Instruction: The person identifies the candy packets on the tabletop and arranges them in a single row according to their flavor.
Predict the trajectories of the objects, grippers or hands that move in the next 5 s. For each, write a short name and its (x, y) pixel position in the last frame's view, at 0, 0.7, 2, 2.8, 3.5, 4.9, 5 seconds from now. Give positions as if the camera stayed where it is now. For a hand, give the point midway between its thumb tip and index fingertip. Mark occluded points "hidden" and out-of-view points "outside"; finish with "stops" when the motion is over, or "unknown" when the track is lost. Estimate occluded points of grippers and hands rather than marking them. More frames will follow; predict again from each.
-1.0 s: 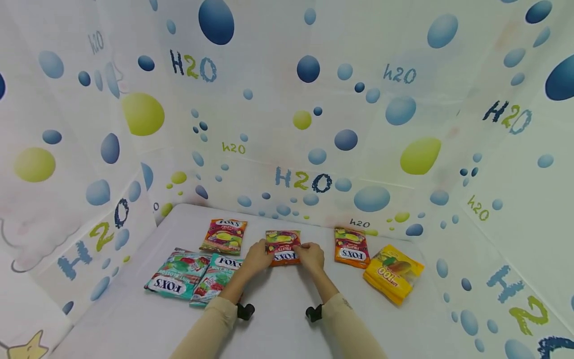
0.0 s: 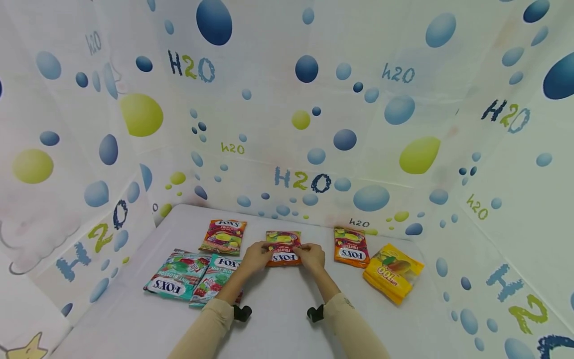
red-orange Fox's Fruits candy packet: (283, 248) (284, 248) (281, 256) (276, 268) (272, 278) (269, 284) (269, 285)
left hand: (265, 247) (265, 245) (258, 251) (253, 262) (250, 272) (246, 279) (246, 279)
right hand: (291, 249) (291, 248) (287, 257) (284, 270) (280, 280) (276, 287) (276, 287)

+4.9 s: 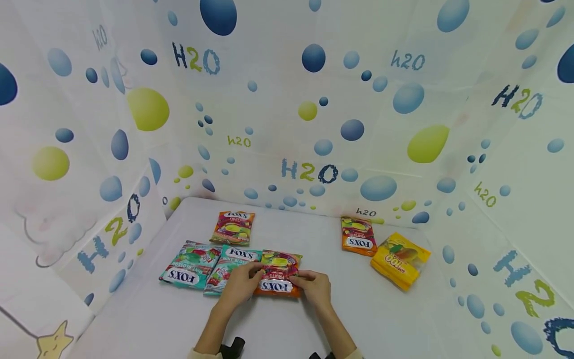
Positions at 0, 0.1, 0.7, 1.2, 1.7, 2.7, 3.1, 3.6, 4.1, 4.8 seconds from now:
red-orange Fox's Fruits candy packet: (279, 273) (279, 273) (278, 275) (279, 276) (276, 275) (268, 276) stops
left hand: (257, 269) (257, 269) (255, 274) (257, 275) (254, 270) (231, 249) (221, 244) (213, 242) (210, 238) (208, 230)
right hand: (286, 276) (286, 276) (287, 279) (289, 276) (283, 267) (259, 248) (253, 243) (250, 242) (246, 237) (243, 235)

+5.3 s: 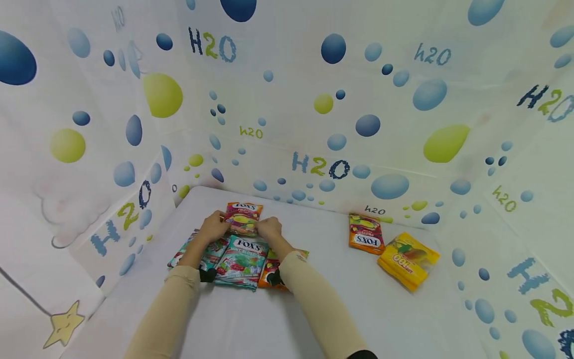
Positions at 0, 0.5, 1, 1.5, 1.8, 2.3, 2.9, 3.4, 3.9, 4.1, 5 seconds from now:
red-orange Fox's Fruits candy packet: (242, 218) (242, 219) (244, 219) (245, 217) (245, 215) (249, 213) (253, 213) (263, 215) (274, 219) (278, 221) (297, 231)
left hand: (221, 219) (220, 217) (221, 215) (221, 212) (222, 212) (225, 210) (230, 212) (238, 213) (249, 217) (254, 219) (271, 230)
right hand: (250, 227) (249, 226) (249, 225) (249, 221) (250, 219) (255, 217) (259, 218) (269, 219) (280, 223) (286, 225) (305, 237)

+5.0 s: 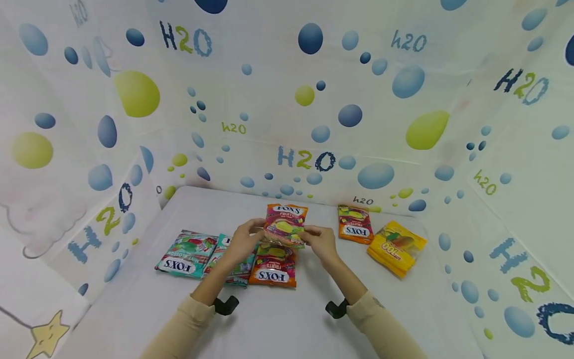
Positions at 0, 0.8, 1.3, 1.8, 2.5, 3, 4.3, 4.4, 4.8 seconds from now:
red-orange Fox's Fruits candy packet: (284, 225) (303, 241) (312, 251) (317, 258) (318, 266) (318, 268) (322, 271) stops
left hand: (259, 226) (278, 244) (287, 254) (292, 262) (295, 268) (296, 271) (314, 250) (318, 247) (328, 238)
right hand: (293, 231) (312, 247) (321, 256) (327, 263) (328, 271) (326, 274) (348, 245) (350, 240) (357, 231)

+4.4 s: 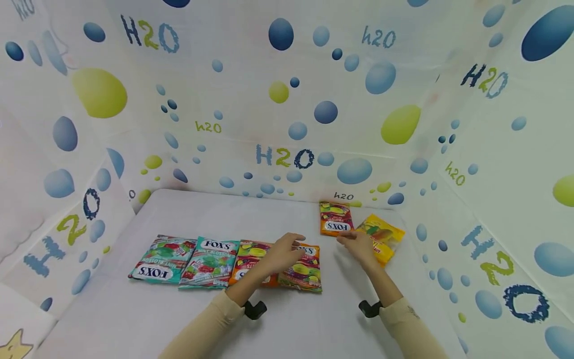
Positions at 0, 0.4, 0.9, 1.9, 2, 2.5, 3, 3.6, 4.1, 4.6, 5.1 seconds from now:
red-orange Fox's Fruits candy packet: (336, 219) (336, 219) (336, 220) (334, 220) (334, 220) (333, 221) (332, 221) (335, 216) (338, 218) (340, 229) (343, 241)
left hand: (298, 244) (309, 235) (316, 231) (322, 229) (321, 227) (316, 225) (313, 222) (315, 220) (317, 222) (319, 232) (321, 245)
right hand: (331, 236) (338, 226) (336, 217) (334, 216) (335, 216) (340, 215) (339, 213) (343, 209) (346, 211) (350, 219) (352, 232)

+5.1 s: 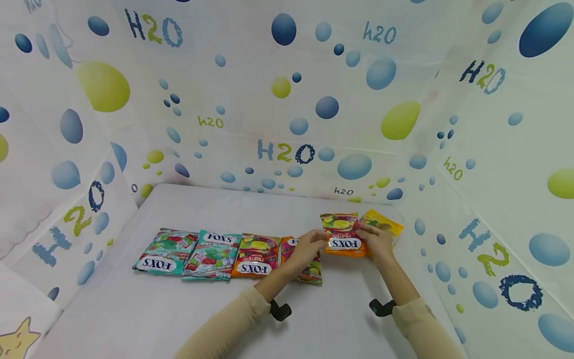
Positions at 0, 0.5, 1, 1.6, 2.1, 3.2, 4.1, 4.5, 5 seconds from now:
red-orange Fox's Fruits candy packet: (343, 234) (344, 246) (341, 256) (339, 263) stops
left hand: (322, 238) (322, 251) (321, 260) (320, 264) (321, 268) (324, 261) (345, 239) (346, 230) (355, 234)
right hand: (352, 226) (352, 237) (350, 248) (348, 255) (348, 259) (353, 257) (386, 242) (391, 240) (386, 239)

